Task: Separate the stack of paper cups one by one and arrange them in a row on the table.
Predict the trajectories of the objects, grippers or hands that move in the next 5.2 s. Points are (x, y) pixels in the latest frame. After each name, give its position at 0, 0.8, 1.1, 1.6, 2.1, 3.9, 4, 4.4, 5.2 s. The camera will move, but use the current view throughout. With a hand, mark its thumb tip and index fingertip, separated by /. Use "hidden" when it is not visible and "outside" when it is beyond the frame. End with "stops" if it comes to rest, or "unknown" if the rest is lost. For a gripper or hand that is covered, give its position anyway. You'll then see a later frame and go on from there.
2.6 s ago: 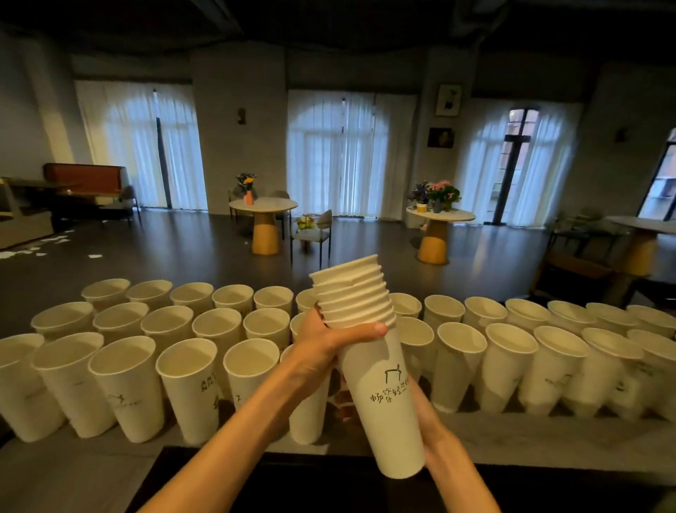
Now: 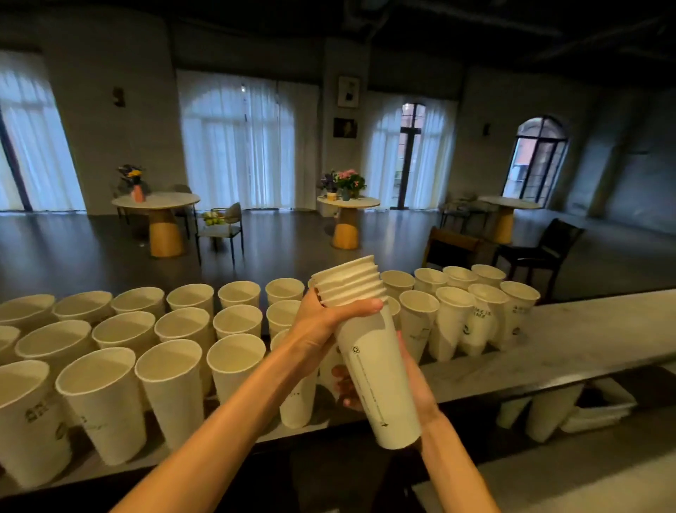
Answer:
stack of white paper cups: (364, 344) (330, 281) (387, 300) (414, 334) (359, 286) (558, 327) (551, 326) (519, 282) (586, 324)
white paper cup with green lettering: hidden hidden hidden hidden hidden hidden hidden (537, 289) (618, 329)
white paper cup with cat logo: (377, 376) (352, 378) (356, 371) stops
white paper cup with line print: hidden hidden hidden (439, 352) (401, 359) stops
white paper cup with green lettering: hidden hidden hidden hidden (345, 298) (463, 355) stops
white paper cup with cat logo: hidden hidden hidden hidden hidden (572, 337) (564, 337) (499, 352) (493, 352)
left hand: (382, 310)/(369, 281) (352, 245)/(289, 226) (400, 262)/(359, 244) (426, 294)/(384, 282) (351, 252)/(330, 249) (568, 275)/(521, 273) (570, 276)/(517, 272) (540, 247)/(480, 236) (603, 279)/(561, 275)
right hand: (383, 334)/(335, 358) (335, 394)/(345, 350) (375, 392)/(372, 375) (437, 346)/(406, 351) (395, 385)/(396, 349) unknown

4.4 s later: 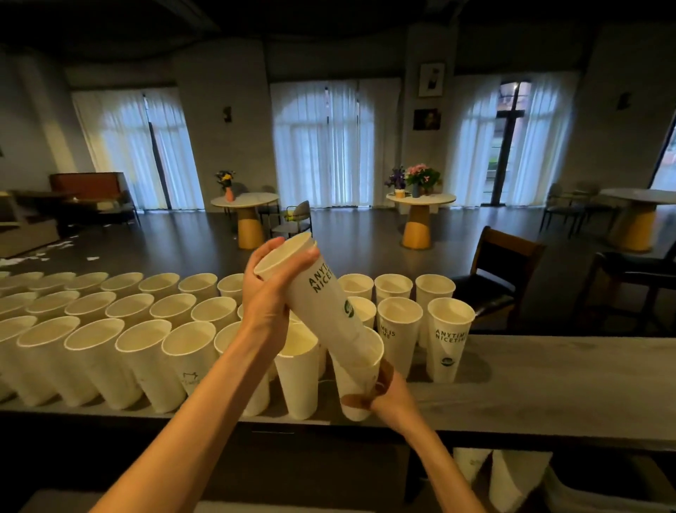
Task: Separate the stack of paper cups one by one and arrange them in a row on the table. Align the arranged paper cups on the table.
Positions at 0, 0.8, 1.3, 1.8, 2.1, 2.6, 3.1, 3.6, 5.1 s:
stack of white paper cups: (315, 296) (433, 361) hidden hidden hidden hidden hidden hidden hidden
white paper cup with cat logo: hidden hidden (417, 287) (418, 372) (414, 371) (409, 369) (407, 373) (401, 384) hidden
white paper cup with green lettering: (322, 307) (447, 375) (483, 382) (474, 381) (473, 381) (468, 379) (467, 379) (461, 392) hidden
left hand: (319, 255)/(288, 239) (440, 303)/(425, 293) (454, 280)/(393, 228) (451, 367)/(395, 316) (447, 375)/(391, 323) (434, 394)/(400, 356) (434, 428)/(386, 395) (388, 463)/(355, 430) outside
right hand: (342, 397)/(360, 355) (453, 348)/(400, 371) (464, 396)/(489, 375) (454, 406)/(486, 378) (451, 403)/(484, 374) (448, 403)/(478, 372) (447, 433)/(477, 400) (383, 453)/(407, 438) outside

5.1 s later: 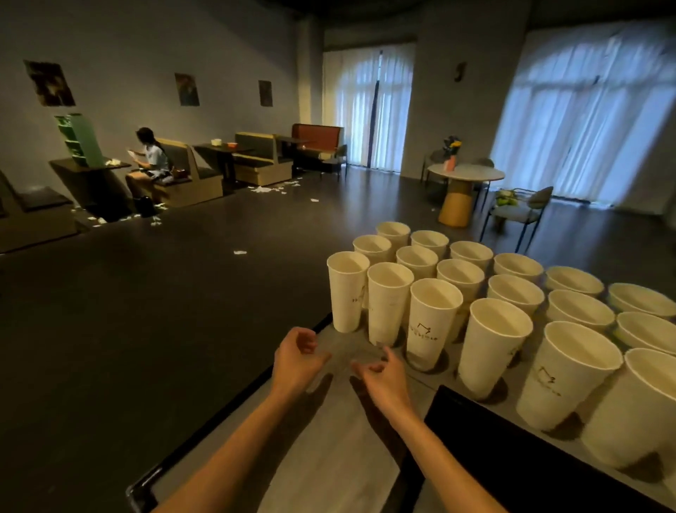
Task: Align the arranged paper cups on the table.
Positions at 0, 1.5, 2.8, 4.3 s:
left hand: (332, 352)/(318, 334) (356, 334)/(337, 317) (391, 358)/(366, 326) (378, 336)/(372, 328)
right hand: (351, 361)/(379, 341) (363, 341)/(382, 337) (395, 364)/(425, 366) (396, 359)/(397, 377)

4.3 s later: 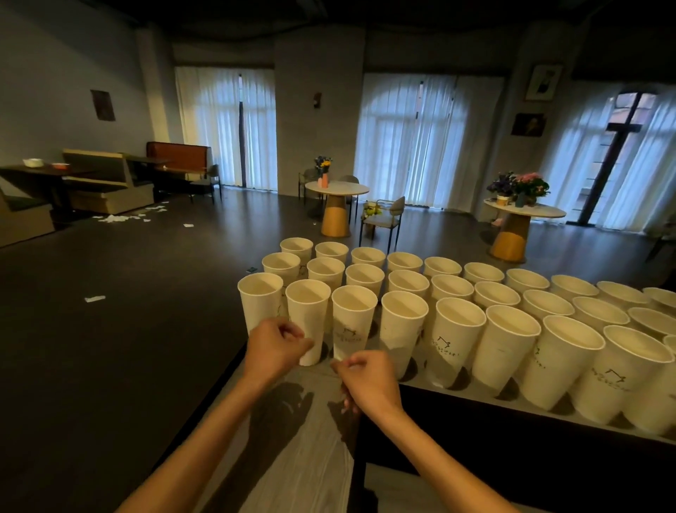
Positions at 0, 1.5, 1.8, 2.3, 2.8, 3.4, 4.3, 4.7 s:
left hand: (310, 346)/(303, 340) (328, 271)/(329, 270) (329, 270)/(329, 268) (335, 269)/(333, 265) (396, 259)/(399, 254) (392, 285)/(401, 284) (396, 284)/(409, 277) (437, 287)/(450, 282)
right hand: (333, 362)/(337, 379) (367, 285)/(365, 286) (366, 284)/(364, 286) (367, 287)/(360, 281) (419, 266)/(417, 259) (436, 292)/(441, 299) (436, 287)/(439, 285) (439, 286)/(432, 277)

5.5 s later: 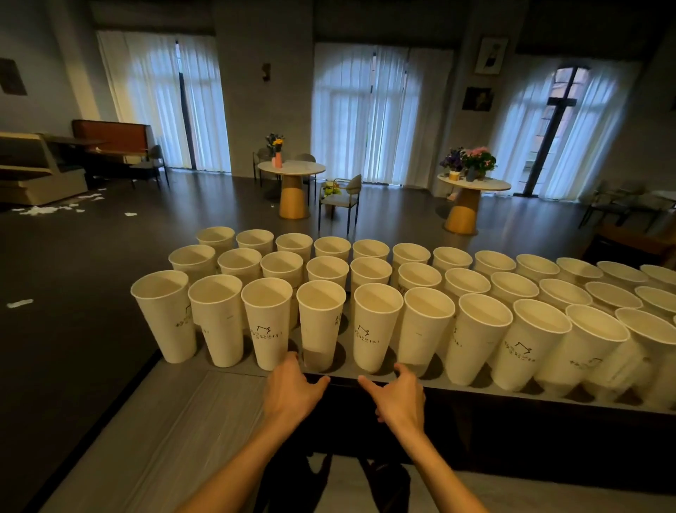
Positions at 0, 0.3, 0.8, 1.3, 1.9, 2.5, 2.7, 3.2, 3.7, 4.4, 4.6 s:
white paper cup with cat logo: (475, 340) (475, 340) (475, 340) (475, 340) (475, 340) (474, 338) (473, 343) (475, 345) (491, 348) stops
white paper cup with cat logo: (527, 346) (527, 346) (527, 346) (527, 346) (527, 346) (527, 346) (527, 346) (527, 346) (527, 346) (520, 346) (513, 345)
left hand: (328, 376)/(301, 356) (334, 364)/(304, 349) (333, 363)/(310, 354) (331, 377)/(308, 369) (458, 390)/(414, 364) (441, 372)/(405, 356) (440, 380)/(405, 365) (436, 386)/(405, 372) (519, 405)/(505, 401) (546, 386)/(498, 368) (541, 387)/(500, 368)
right hand: (356, 376)/(397, 365) (346, 363)/(376, 354) (341, 369)/(364, 355) (350, 378)/(369, 367) (454, 393)/(491, 374) (452, 376)/(472, 363) (450, 382)/(470, 365) (458, 389)/(480, 372) (540, 403)/(545, 389) (559, 392)/(576, 376) (555, 390)/(570, 374)

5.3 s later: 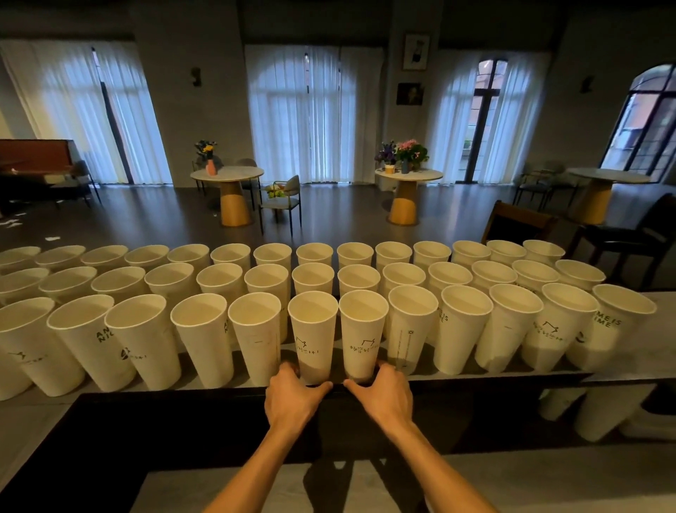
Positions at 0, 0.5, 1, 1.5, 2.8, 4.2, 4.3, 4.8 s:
left hand: (334, 382)/(301, 370) (341, 371)/(330, 380) (320, 264)/(318, 264) (329, 273)/(324, 273) (334, 264)/(332, 261) (429, 378)/(402, 365) (431, 376)/(395, 358) (424, 367)/(395, 357)
right hand: (345, 381)/(369, 364) (359, 370)/(373, 380) (375, 257)/(373, 268) (355, 267)/(363, 265) (364, 266)/(371, 267) (465, 389)/(475, 369) (455, 384)/(473, 361) (441, 368)/(459, 352)

